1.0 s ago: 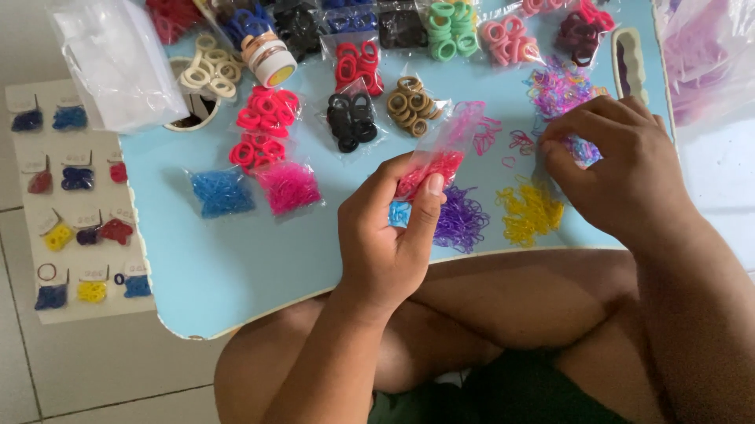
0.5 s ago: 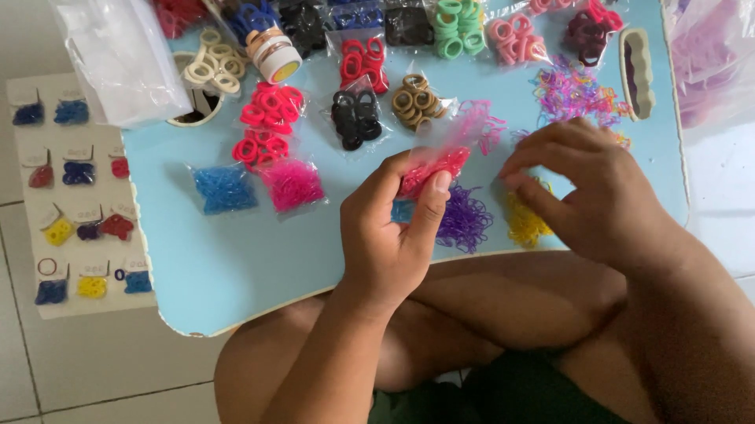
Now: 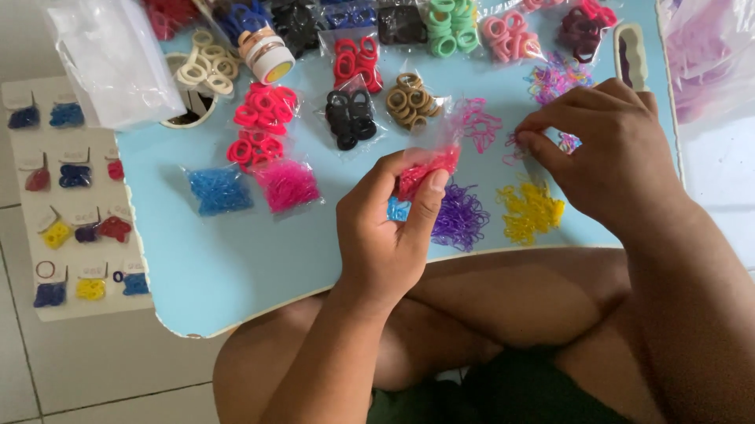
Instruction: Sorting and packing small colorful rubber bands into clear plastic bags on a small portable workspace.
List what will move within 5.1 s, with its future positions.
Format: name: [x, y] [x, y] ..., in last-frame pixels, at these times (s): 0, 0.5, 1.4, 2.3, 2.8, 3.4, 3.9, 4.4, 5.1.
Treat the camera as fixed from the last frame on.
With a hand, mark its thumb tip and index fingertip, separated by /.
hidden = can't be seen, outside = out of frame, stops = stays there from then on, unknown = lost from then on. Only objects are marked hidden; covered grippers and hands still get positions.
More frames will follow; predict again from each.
clear bag of small red rubber bands: [431, 166] [432, 164] [430, 164] [474, 186] [469, 184] [429, 150] stops
left hand: [436, 176]/[442, 157] [435, 176]/[436, 161] [433, 175]/[434, 160] [469, 194]/[477, 175] [465, 191]/[473, 174] [422, 172]/[425, 149] [424, 170]/[425, 148] stops
right hand: [525, 138]/[524, 133] [500, 176]/[499, 170] [486, 190]/[489, 190] [579, 167]/[573, 162] [580, 151]/[565, 149] [548, 159]/[522, 153] [529, 155]/[529, 147] [530, 155]/[530, 149] [553, 192]/[544, 185]

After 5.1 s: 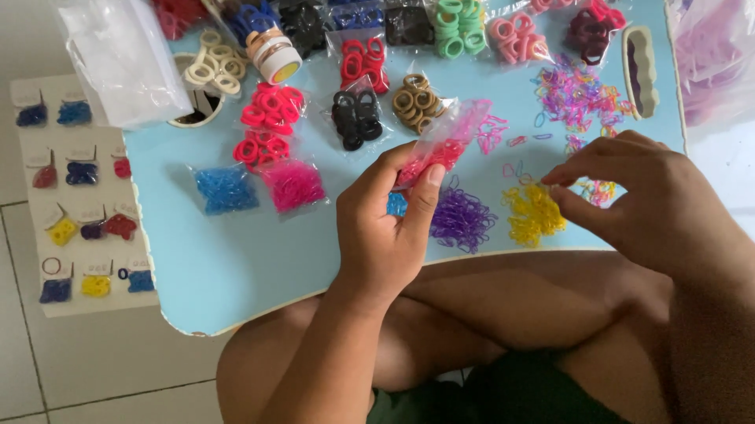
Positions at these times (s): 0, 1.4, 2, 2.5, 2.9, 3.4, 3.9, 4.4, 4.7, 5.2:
clear bag of small red rubber bands: [440, 151] [437, 153] [480, 183] [474, 179] [477, 175] [481, 181] [488, 186] [487, 188] [487, 188] [484, 179]
small pinkish-red rubber band: [517, 140] [517, 140] [517, 140] [517, 140] [517, 140] [517, 140] [517, 140] [517, 140] [517, 140] [534, 151]
left hand: [434, 170]/[434, 148] [427, 173]/[431, 153] [467, 190]/[478, 172] [460, 187]/[470, 166] [461, 188]/[470, 165] [467, 190]/[478, 167] [471, 195]/[486, 175] [474, 196]/[480, 180] [474, 196]/[481, 180] [465, 188]/[473, 166]
right hand: [558, 194]/[548, 187] [548, 170]/[544, 169] [580, 162]/[587, 172] [555, 194]/[554, 199] [559, 170]/[558, 163] [586, 141]/[584, 145] [561, 162]/[565, 162] [576, 159]/[586, 160] [572, 142]/[573, 145] [522, 138]/[527, 135]

